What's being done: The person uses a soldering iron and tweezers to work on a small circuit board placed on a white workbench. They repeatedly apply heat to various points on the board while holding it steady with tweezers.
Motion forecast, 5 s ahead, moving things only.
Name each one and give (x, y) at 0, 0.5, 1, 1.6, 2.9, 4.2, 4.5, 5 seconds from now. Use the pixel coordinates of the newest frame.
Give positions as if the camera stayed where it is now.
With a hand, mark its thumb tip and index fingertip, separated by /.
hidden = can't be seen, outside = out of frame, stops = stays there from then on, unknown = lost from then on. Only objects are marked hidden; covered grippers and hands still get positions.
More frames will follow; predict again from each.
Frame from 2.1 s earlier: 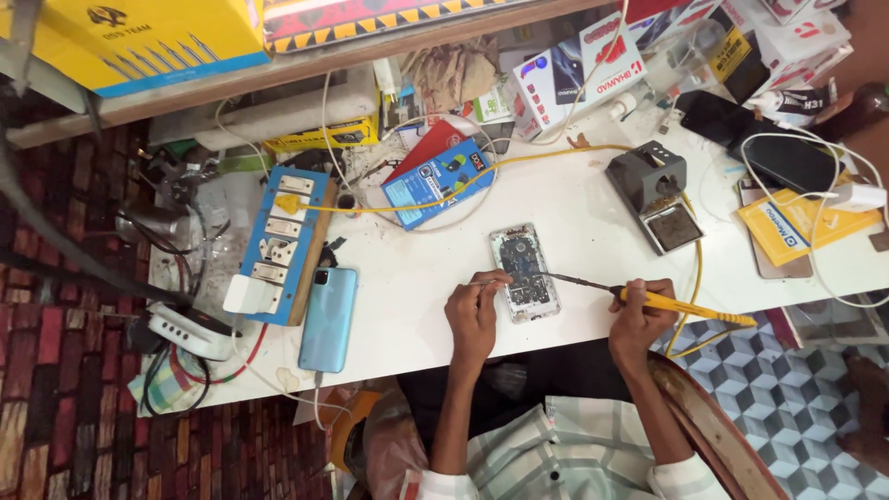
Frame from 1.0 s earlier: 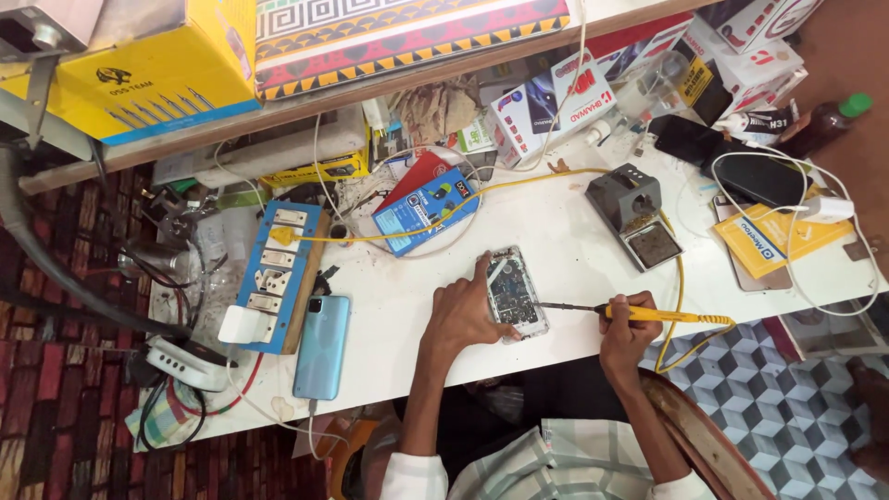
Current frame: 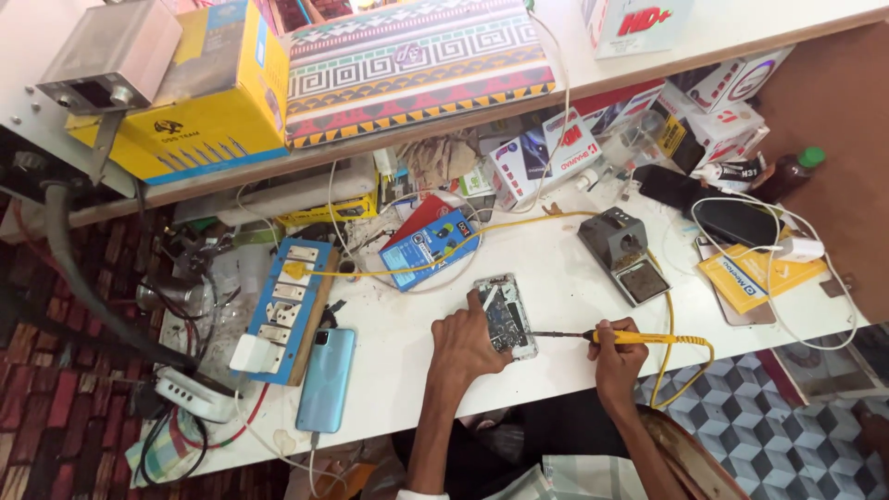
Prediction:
thin metal tweezers: (489, 297) (485, 300) (487, 296) (447, 301) (468, 320) (466, 321) (469, 322) (473, 325)
left hand: (510, 358)/(467, 293) (511, 357)/(465, 300) (505, 352)/(475, 289) (464, 295)/(462, 277) (474, 317)/(488, 323) (475, 319)/(488, 322) (479, 322)/(492, 325) (480, 324)/(488, 334)

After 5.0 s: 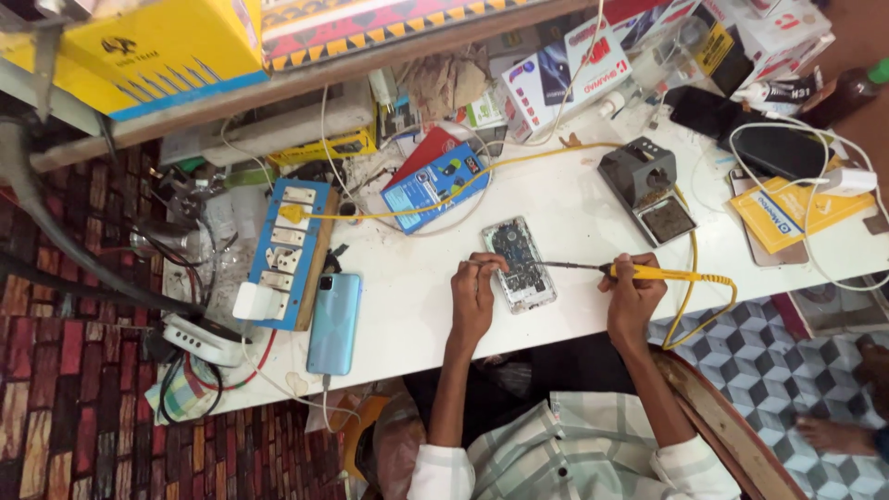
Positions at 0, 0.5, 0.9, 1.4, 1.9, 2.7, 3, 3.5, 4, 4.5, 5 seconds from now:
yellow soldering iron: (640, 272) (637, 254) (646, 258) (644, 270) (642, 274) (639, 274) (637, 273) (639, 275) (637, 274) (636, 276) (631, 282)
right hand: (623, 256)/(618, 267) (621, 246)/(614, 244) (632, 243)/(623, 252) (629, 252)/(626, 263) (622, 256)/(621, 266) (618, 256)/(617, 268) (618, 257)/(616, 268) (621, 257)/(618, 269) (618, 258)/(616, 268) (617, 260)/(616, 269) (608, 266)/(614, 273)

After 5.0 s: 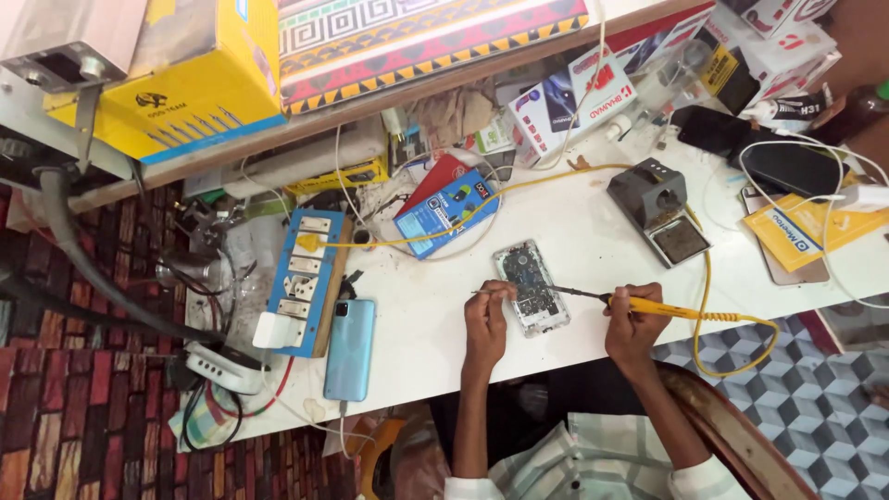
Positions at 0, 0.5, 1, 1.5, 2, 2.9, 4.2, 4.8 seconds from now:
yellow soldering iron: (643, 306) (645, 311) (654, 307) (664, 295) (668, 292) (667, 290) (660, 293) (656, 297)
right hand: (619, 289)/(625, 297) (620, 290)/(626, 299) (635, 287)/(636, 297) (650, 272)/(645, 287) (655, 272)/(650, 287) (653, 271)/(647, 284) (643, 273)/(642, 286) (641, 277)/(642, 290)

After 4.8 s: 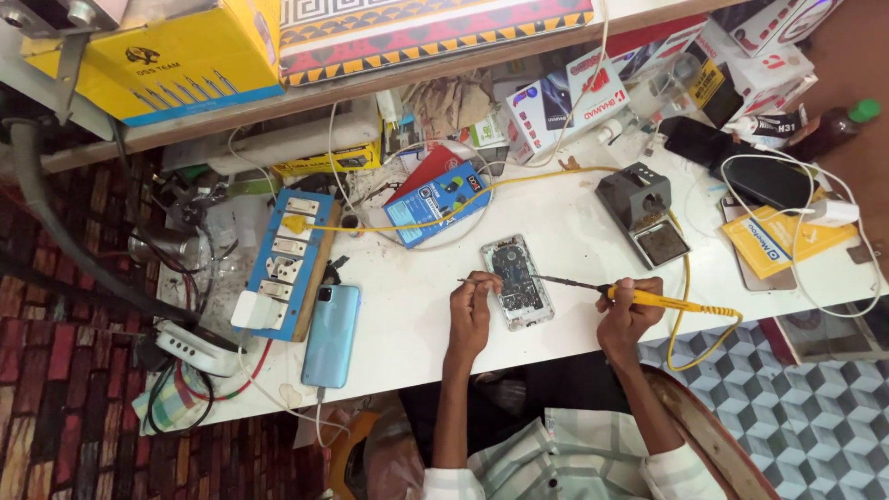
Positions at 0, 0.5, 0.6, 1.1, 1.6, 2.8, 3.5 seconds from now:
right hand: (628, 277)/(628, 290) (611, 283)/(616, 293) (609, 283)/(616, 293) (609, 285)/(615, 293) (609, 286)/(617, 296) (629, 290)/(629, 302) (624, 288)/(626, 300)

